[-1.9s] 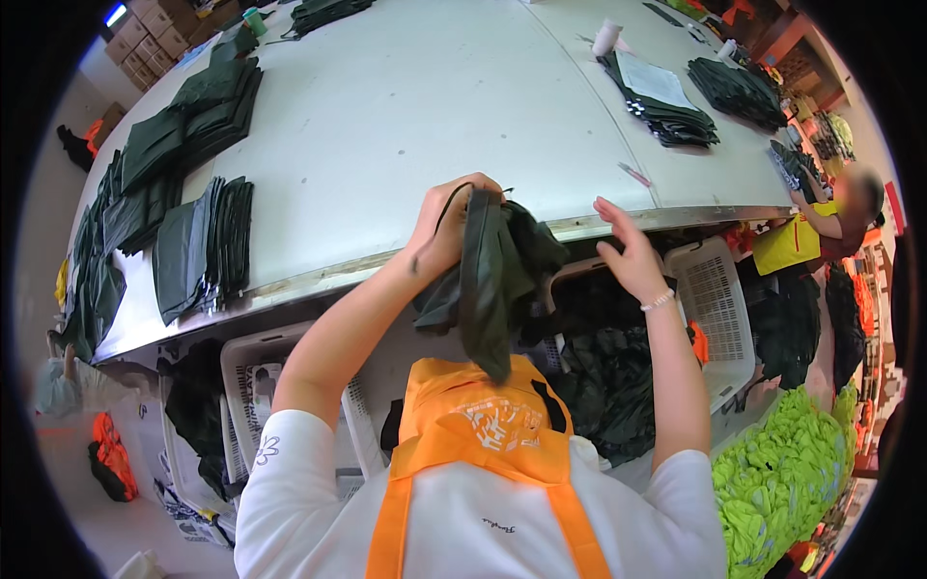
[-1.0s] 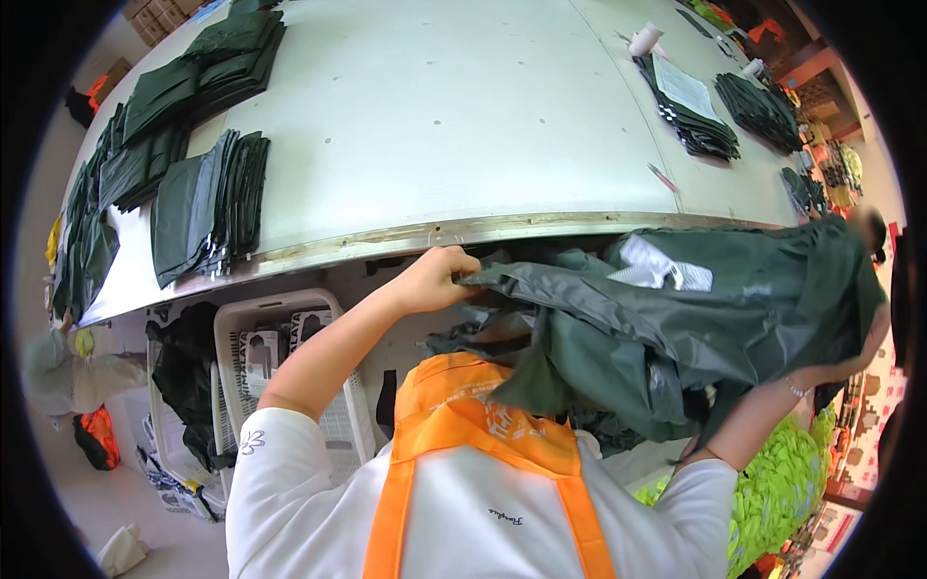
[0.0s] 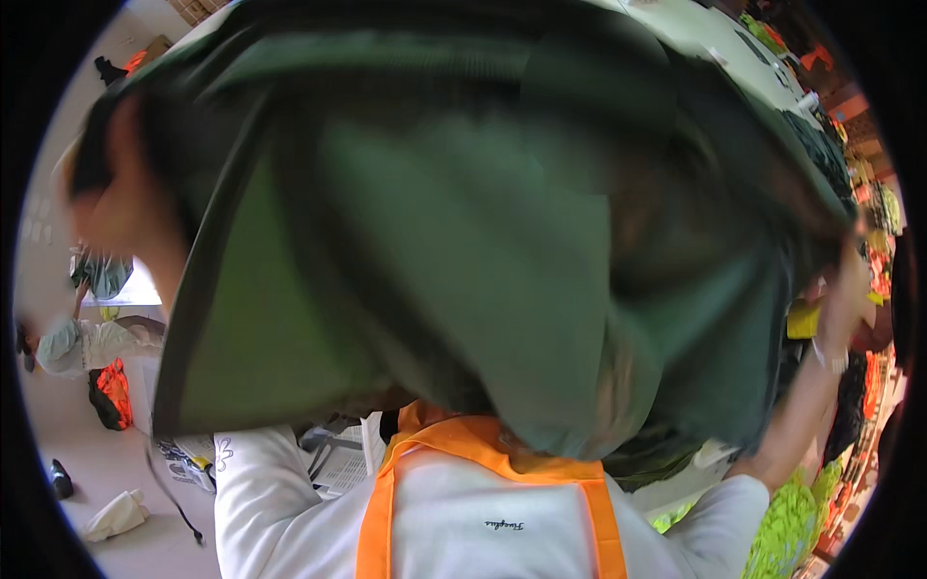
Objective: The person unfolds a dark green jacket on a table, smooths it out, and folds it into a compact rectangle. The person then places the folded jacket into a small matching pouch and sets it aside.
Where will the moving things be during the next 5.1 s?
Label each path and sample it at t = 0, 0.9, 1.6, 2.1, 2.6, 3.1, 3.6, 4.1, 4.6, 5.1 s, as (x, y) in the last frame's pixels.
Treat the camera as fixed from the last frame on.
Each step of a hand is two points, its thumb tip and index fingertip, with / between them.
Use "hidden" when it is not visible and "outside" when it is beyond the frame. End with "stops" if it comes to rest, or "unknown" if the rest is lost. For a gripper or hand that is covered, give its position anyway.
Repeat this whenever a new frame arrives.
dark green jacket: (471, 239) (515, 183) (483, 174) (480, 183) (492, 167) (516, 171) (501, 187) (519, 177) (512, 196) (509, 184)
pink thread snips: (708, 234) (708, 234) (708, 234) (708, 234) (708, 234) (708, 234) (708, 234) (708, 234) (701, 210) (521, 107)
left hand: (125, 100)/(112, 129) (409, 143)/(399, 157) (503, 178)/(527, 174) (504, 199)/(509, 196) (564, 133)/(563, 136) (458, 142)/(462, 133) (541, 225)/(528, 193) (520, 216)/(517, 195) (506, 125)/(498, 121) (503, 121)/(499, 121)
right hand: (835, 231)/(813, 247) (646, 128)/(641, 132) (602, 131)/(566, 122) (598, 132)/(601, 121) (495, 216)/(497, 227) (605, 204)/(593, 189) (617, 151)/(622, 154) (667, 178)/(672, 160) (700, 226)/(704, 216) (523, 124)/(527, 118)

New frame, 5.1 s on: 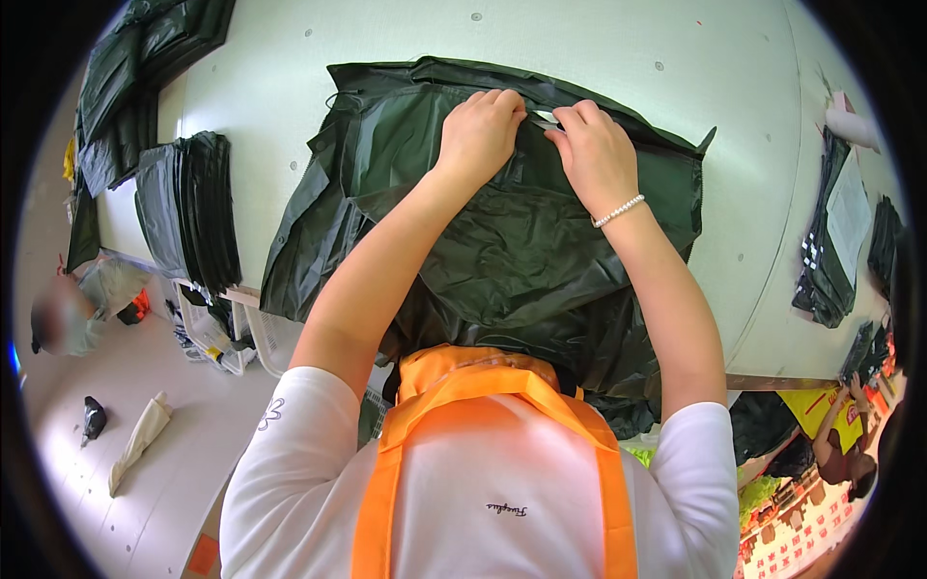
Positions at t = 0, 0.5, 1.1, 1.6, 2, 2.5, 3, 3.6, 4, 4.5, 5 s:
dark green jacket: (500, 232) (487, 222) (471, 218) (465, 207) (458, 211) (455, 206) (456, 205) (452, 207) (450, 209) (473, 228) (483, 237)
pink thread snips: (549, 122) (531, 121) (469, 101) (440, 89) (458, 87) (452, 93) (460, 93) (444, 92) (503, 83) (736, 270) (732, 292)
left hand: (520, 113)/(515, 111) (506, 105)/(501, 103) (437, 82)/(427, 80) (431, 76)/(425, 78) (363, 377)/(340, 350) (431, 102)/(424, 88) (426, 105)/(420, 107) unknown
right hand: (551, 132)/(561, 122) (542, 133)/(551, 124) (477, 113)/(488, 103) (455, 97)/(465, 92) (451, 94)/(462, 81) (462, 99)/(468, 90) (460, 101)/(476, 101) (452, 97)/(470, 100) (504, 83)/(514, 81) (732, 260)/(741, 265) (569, 283)/(571, 296)

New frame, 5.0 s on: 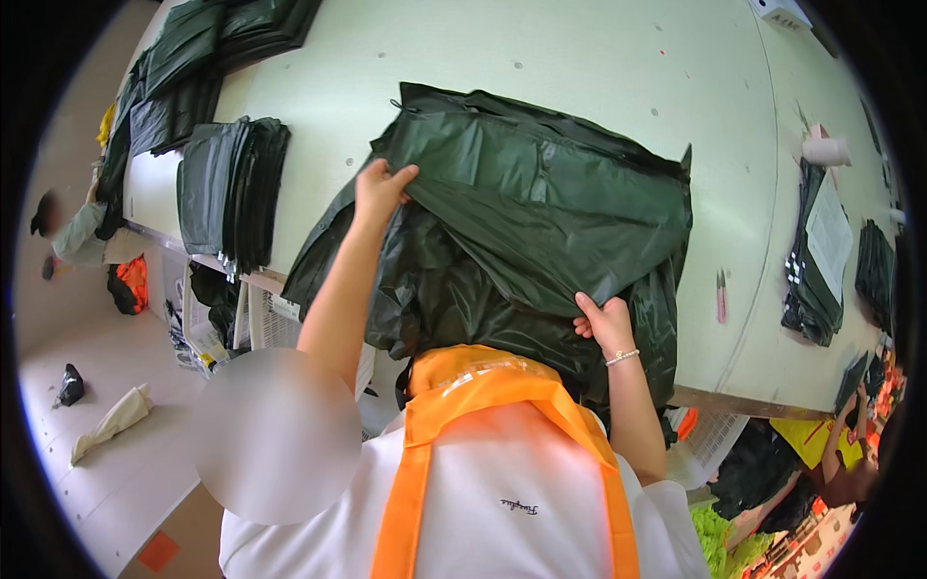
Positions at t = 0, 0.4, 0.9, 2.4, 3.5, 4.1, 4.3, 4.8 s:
dark green jacket: (507, 246) (511, 235) (492, 230) (479, 220) (512, 244) stops
pink thread snips: (721, 297) (727, 290) hidden (477, 107) (714, 299) stops
left hand: (415, 170)/(405, 174) (421, 101)/(421, 110) (437, 100)/(435, 98) (464, 121)/(457, 121) (421, 169)/(423, 163) (514, 229)/(535, 211) (523, 231)/(531, 214) (516, 267)/(525, 243)
right hand: (578, 295)/(579, 310) (729, 294)/(736, 292) (621, 157)/(623, 155) (493, 113)/(503, 131) (650, 248)/(660, 235) (532, 269)/(539, 234) (544, 329)/(541, 280) (540, 226)/(557, 210)

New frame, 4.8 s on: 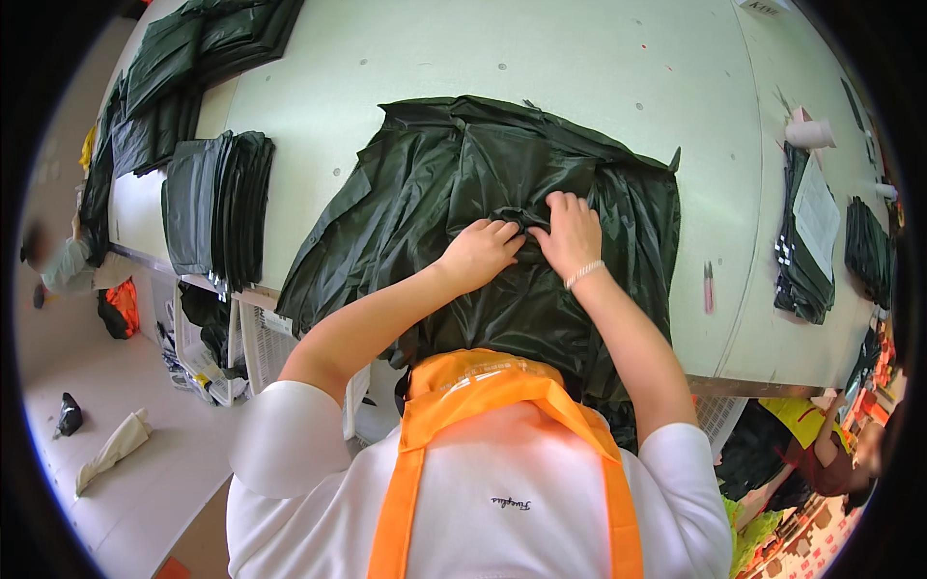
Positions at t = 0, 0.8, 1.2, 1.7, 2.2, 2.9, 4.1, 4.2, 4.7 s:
dark green jacket: (500, 246) (501, 247) (505, 247) (505, 245) (506, 246) (517, 235) stops
left hand: (511, 269)/(519, 244) (510, 197)/(507, 187) (511, 185)/(510, 175) (516, 191)/(524, 179) (522, 150)/(521, 143) (524, 106)/(517, 97) (584, 164)/(576, 134) (587, 166)/(579, 135) (608, 163)/(603, 143)
right hand: (532, 226)/(549, 209) (525, 197)/(534, 193) (532, 185)/(540, 177) (524, 133)/(523, 128) (538, 166)/(539, 155) (538, 167)/(548, 153) (602, 147)/(600, 139) (604, 149)/(601, 140) (620, 158)/(625, 152)

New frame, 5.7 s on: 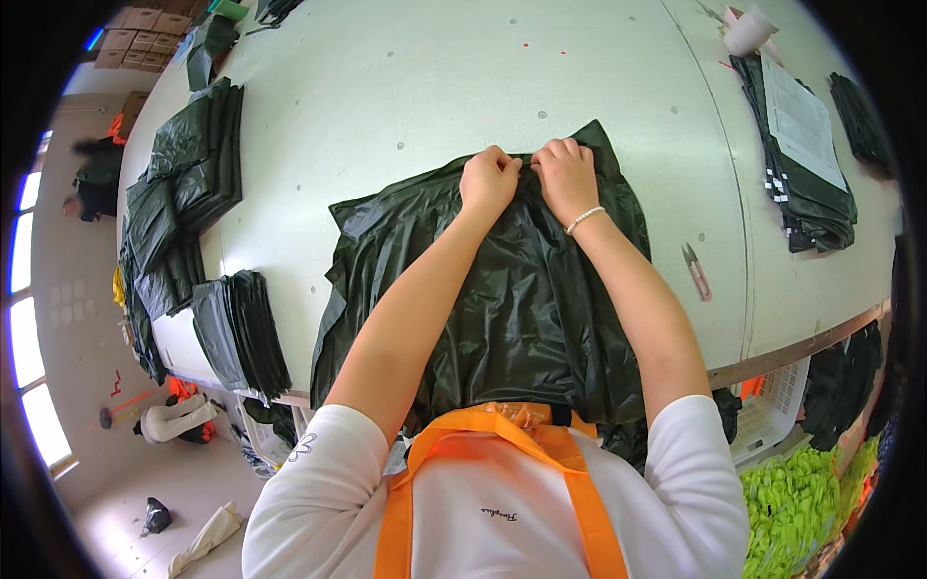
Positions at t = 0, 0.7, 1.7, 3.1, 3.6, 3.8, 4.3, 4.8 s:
dark green jacket: (492, 282) (494, 298) (429, 394) (421, 403) (421, 409) (419, 404) (423, 405) (428, 399)
pink thread snips: (697, 272) (699, 252) (315, 395) (299, 426) (288, 450) (277, 441) (276, 430) (280, 414)
left hand: (516, 162)/(507, 168) (368, 261)/(349, 262) (342, 352)/(347, 337) (334, 366)/(336, 352) (328, 354)/(319, 364) (334, 358)/(327, 373) (336, 356)/(329, 371) (339, 346)/(331, 359)
right hand: (535, 164)/(537, 163) (690, 243)/(703, 225) (345, 339)/(340, 334) (340, 365)/(340, 350) (327, 376)/(323, 356) (328, 373)/(324, 359) (324, 360)/(327, 349) (331, 345)/(333, 322)

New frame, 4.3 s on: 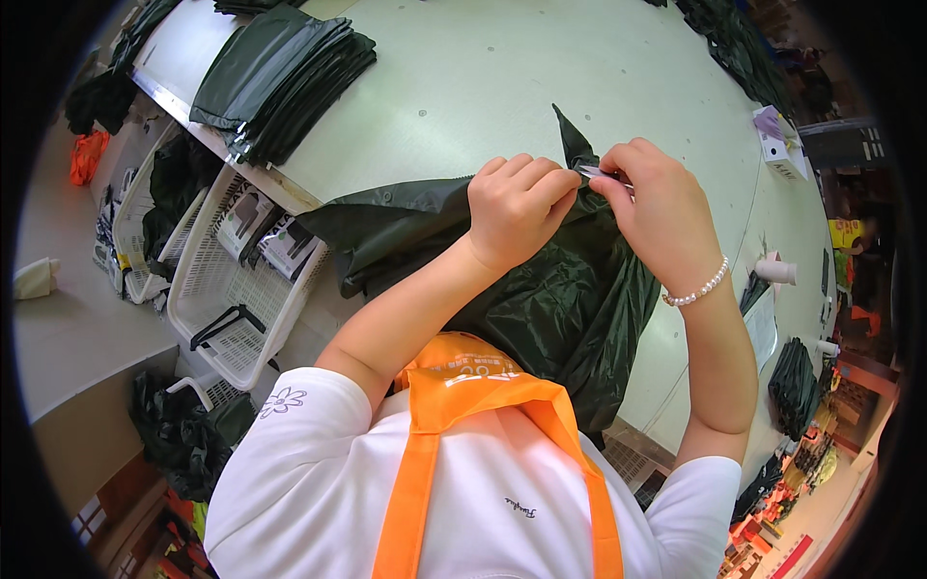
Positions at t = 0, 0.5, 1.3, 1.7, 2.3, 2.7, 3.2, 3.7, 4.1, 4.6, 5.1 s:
dark green jacket: (529, 282) (540, 280) (554, 276) (512, 259) (497, 458) (466, 576) (519, 552) (588, 243) (568, 203) (551, 197) (535, 203)
pink thread snips: (603, 175) (639, 177) (694, 374) stops
left hand: (562, 181)/(566, 185) (561, 178)/(567, 179) (518, 228)/(506, 198) (594, 274)/(571, 251) (442, 574)/(468, 563) (436, 514)/(469, 516) (560, 545)/(587, 495) unknown
right hand: (603, 179)/(614, 177) (621, 179)/(632, 172) (689, 338)/(697, 343) (554, 322)/(568, 294) (580, 421)/(589, 412) outside outside (889, 237)/(883, 212) (628, 262)/(640, 234) (585, 288)/(605, 270) (493, 245)/(493, 246)

